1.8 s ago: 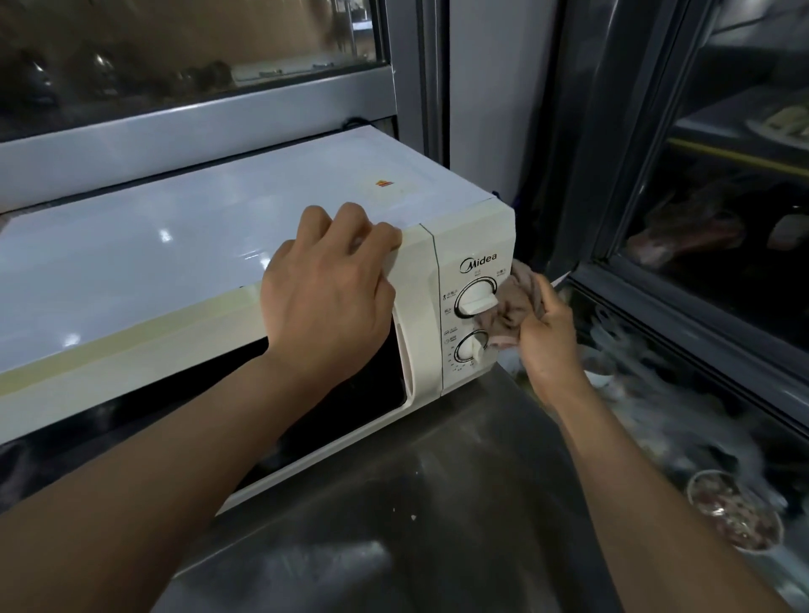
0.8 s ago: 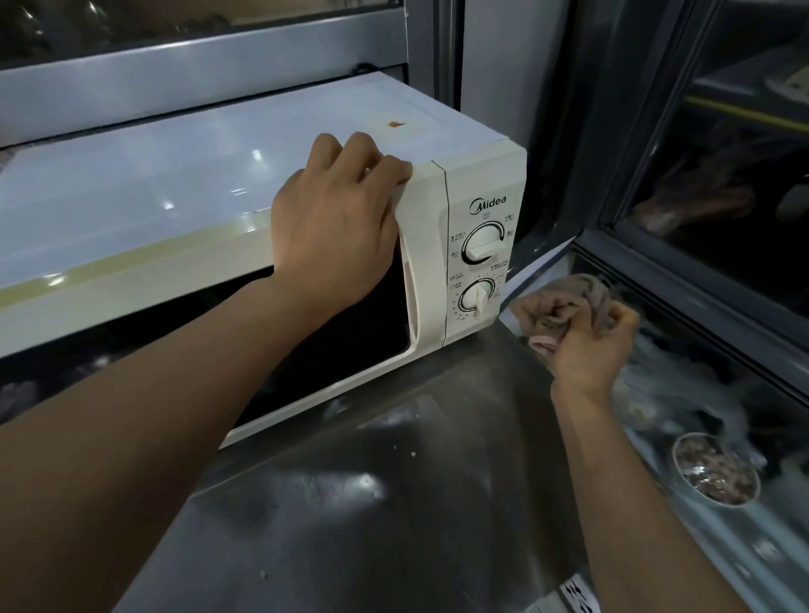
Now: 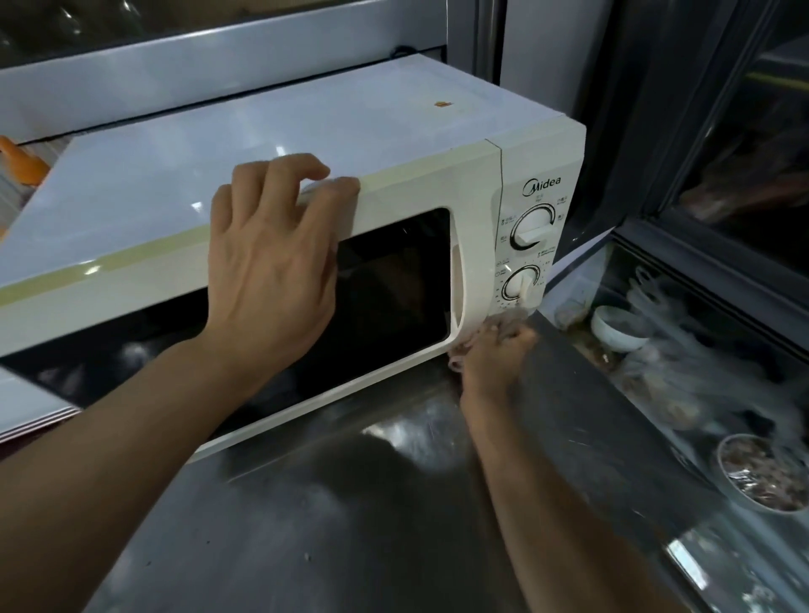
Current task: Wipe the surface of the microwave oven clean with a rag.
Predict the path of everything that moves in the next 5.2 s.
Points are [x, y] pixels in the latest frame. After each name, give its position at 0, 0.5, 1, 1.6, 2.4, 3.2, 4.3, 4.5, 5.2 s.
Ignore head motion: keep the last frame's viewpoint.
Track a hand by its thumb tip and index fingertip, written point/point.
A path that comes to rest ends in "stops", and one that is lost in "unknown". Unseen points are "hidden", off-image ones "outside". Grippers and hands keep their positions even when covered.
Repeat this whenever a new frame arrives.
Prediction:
brownish-pink rag: [487, 339] [455, 352] [444, 346] [477, 230] [474, 255] [440, 354] [411, 254] [290, 334] [362, 327]
left hand: [310, 236]/[333, 183] [297, 235]/[331, 183] [257, 267]/[298, 193] [246, 273]/[280, 224] [268, 273]/[275, 224] [263, 270]/[273, 226] [118, 317]/[149, 249] [120, 319]/[149, 249] [136, 314]/[151, 242]
right hand: [495, 330]/[502, 322] [469, 340]/[477, 338] [451, 339]/[443, 350] [459, 269]/[481, 223] [454, 267]/[486, 240] [444, 348]/[458, 334] [388, 294]/[409, 248] [283, 356]/[286, 326] [358, 347]/[375, 317]

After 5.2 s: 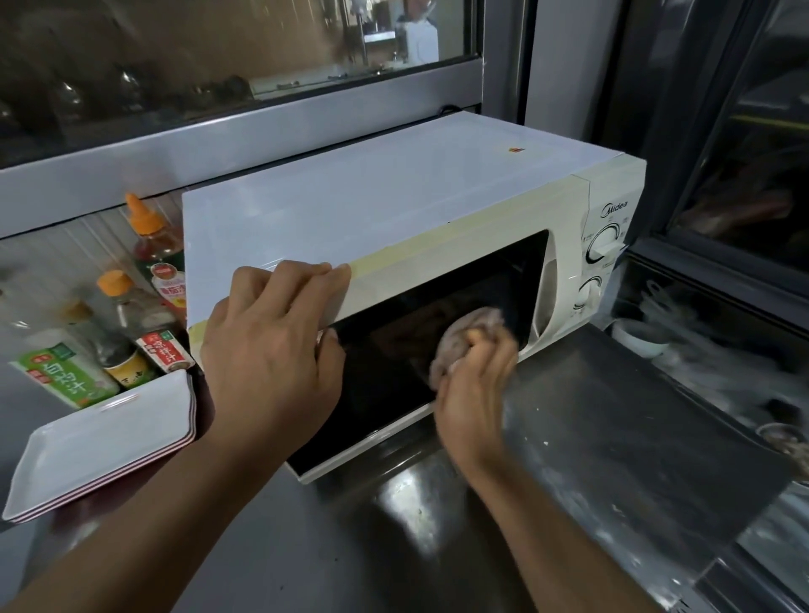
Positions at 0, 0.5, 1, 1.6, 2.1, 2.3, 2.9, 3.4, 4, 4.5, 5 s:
brownish-pink rag: [463, 340] [444, 344] [421, 373] [451, 381] [432, 400] [468, 382] [476, 284] [348, 351] [276, 379] [247, 389] [297, 458]
left hand: [325, 330]/[334, 269] [337, 327]/[333, 271] [333, 321]/[332, 270] [334, 319]/[334, 270] [328, 323]/[329, 273] [331, 322]/[330, 272] [242, 363]/[259, 293] [211, 388]/[233, 312] [147, 389]/[208, 316] [140, 393]/[203, 311] [143, 401]/[201, 315]
right hand: [461, 358]/[474, 330] [431, 377]/[446, 337] [406, 388]/[420, 366] [439, 399]/[458, 369] [423, 408]/[458, 377] [458, 394]/[481, 364] [482, 305]/[491, 269] [353, 366]/[355, 330] [265, 391]/[275, 357] [225, 390]/[239, 369] [285, 462]/[291, 444]

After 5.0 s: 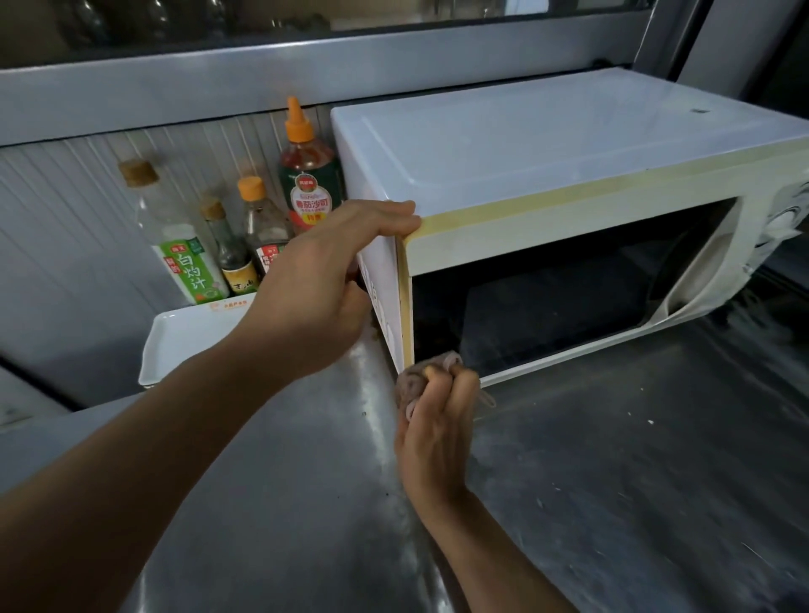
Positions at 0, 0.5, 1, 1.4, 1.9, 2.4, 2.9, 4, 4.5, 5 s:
brownish-pink rag: [425, 380] [426, 384] [476, 314] [477, 325] [513, 343] [568, 342] [539, 363] [448, 401] [397, 430] [464, 427]
left hand: [338, 287]/[407, 215] [353, 286]/[407, 217] [395, 266]/[413, 221] [406, 267]/[410, 223] [403, 265]/[410, 222] [403, 268]/[413, 226] [404, 264]/[415, 226] [393, 262]/[412, 229] [370, 273]/[412, 224] [386, 323]/[406, 222]
right hand: [409, 383]/[424, 366] [401, 391]/[424, 368] [451, 308]/[487, 284] [466, 321]/[496, 304] [507, 342]/[530, 332] [562, 347]/[578, 335] [536, 373]/[554, 355] [462, 388]/[473, 373] [411, 413]/[410, 406] [481, 429]/[456, 396]

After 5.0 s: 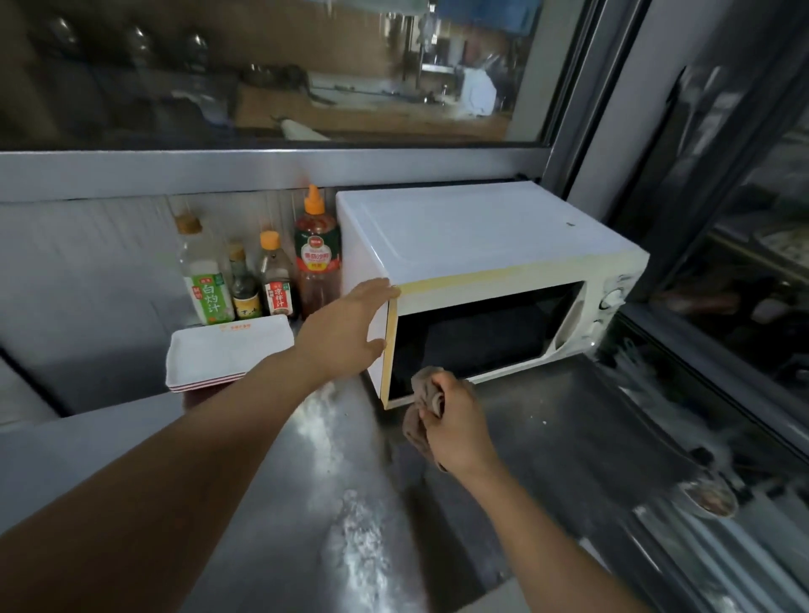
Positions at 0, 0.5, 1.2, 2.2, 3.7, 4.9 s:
brownish-pink rag: [425, 407] [422, 423] [358, 365] [394, 282] [365, 260] [353, 220]
left hand: [383, 342]/[398, 285] [277, 454]/[278, 375] [165, 373]/[206, 307] [311, 274]/[342, 237] [326, 239]/[359, 200] [319, 242]/[351, 195]
right hand: [435, 408]/[421, 388] [426, 423]/[419, 388] [353, 372]/[365, 340] [392, 305]/[389, 282] [354, 284]/[362, 255] [341, 244]/[353, 226]

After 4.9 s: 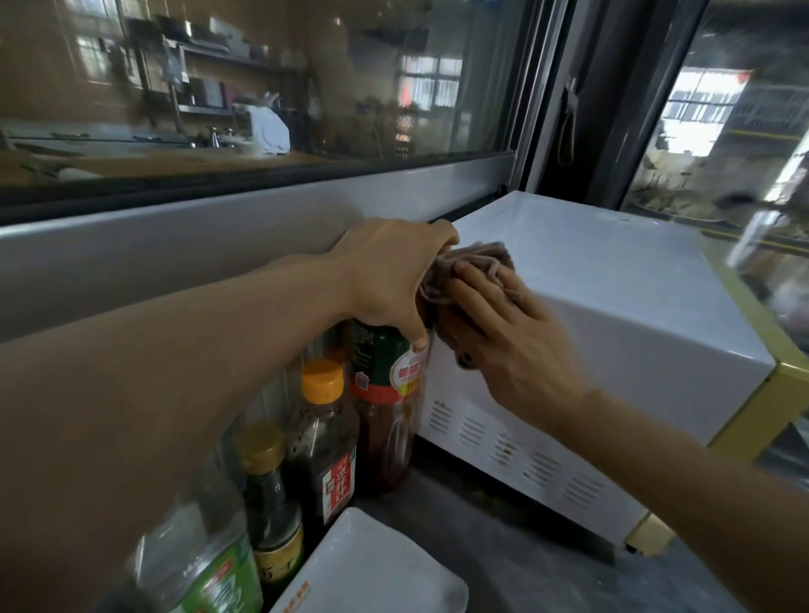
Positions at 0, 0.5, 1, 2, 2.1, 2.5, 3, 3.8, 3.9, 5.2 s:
brownish-pink rag: [465, 284] [476, 339] [479, 361] [577, 437] [651, 401] [617, 484] [636, 507] [488, 434] [446, 414] [492, 464]
left hand: [430, 344]/[445, 244] [428, 345]/[450, 254] [428, 342]/[451, 253] [475, 357]/[498, 257] [478, 358]/[497, 258] [467, 357]/[488, 260] [456, 348]/[482, 259] [462, 338]/[495, 257] stops
right hand: [472, 333]/[449, 296] [489, 388]/[461, 345] [493, 408]/[464, 364] [616, 499]/[569, 448] [684, 453]/[621, 390] [669, 543]/[610, 484] [682, 572]/[621, 506] [510, 486]/[465, 445] [459, 460]/[419, 424] [510, 518]/[477, 478]

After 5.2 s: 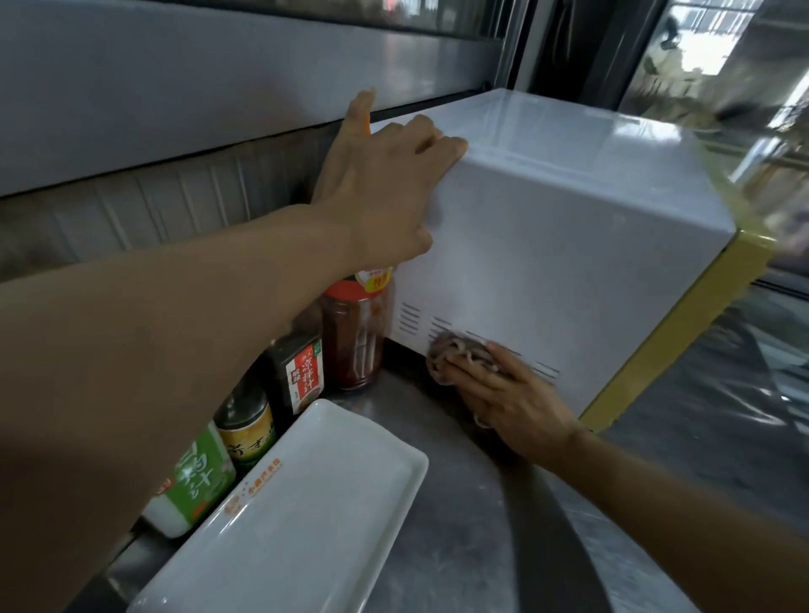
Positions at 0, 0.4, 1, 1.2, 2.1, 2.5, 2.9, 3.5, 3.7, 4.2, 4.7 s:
brownish-pink rag: [460, 363] [554, 407] [572, 410] [646, 340] [606, 426] [606, 441] [688, 240] [433, 153] [472, 169] [701, 237] outside
left hand: [425, 224]/[460, 135] [428, 232]/[455, 144] [427, 244]/[458, 136] [438, 236]/[459, 138] [453, 257]/[488, 149] [453, 250]/[494, 142] [418, 190]/[439, 97] [370, 171]/[394, 98] [373, 171]/[394, 103] [406, 197]/[435, 137] [731, 241]/[697, 58]
right hand: [475, 409]/[445, 375] [596, 475]/[563, 432] [612, 480]/[575, 435] [682, 394]/[618, 343] [586, 453]/[597, 393] [601, 468]/[585, 417] [724, 324]/[676, 260] [449, 203]/[404, 154] [493, 226]/[446, 167] [758, 298]/[698, 259] outside

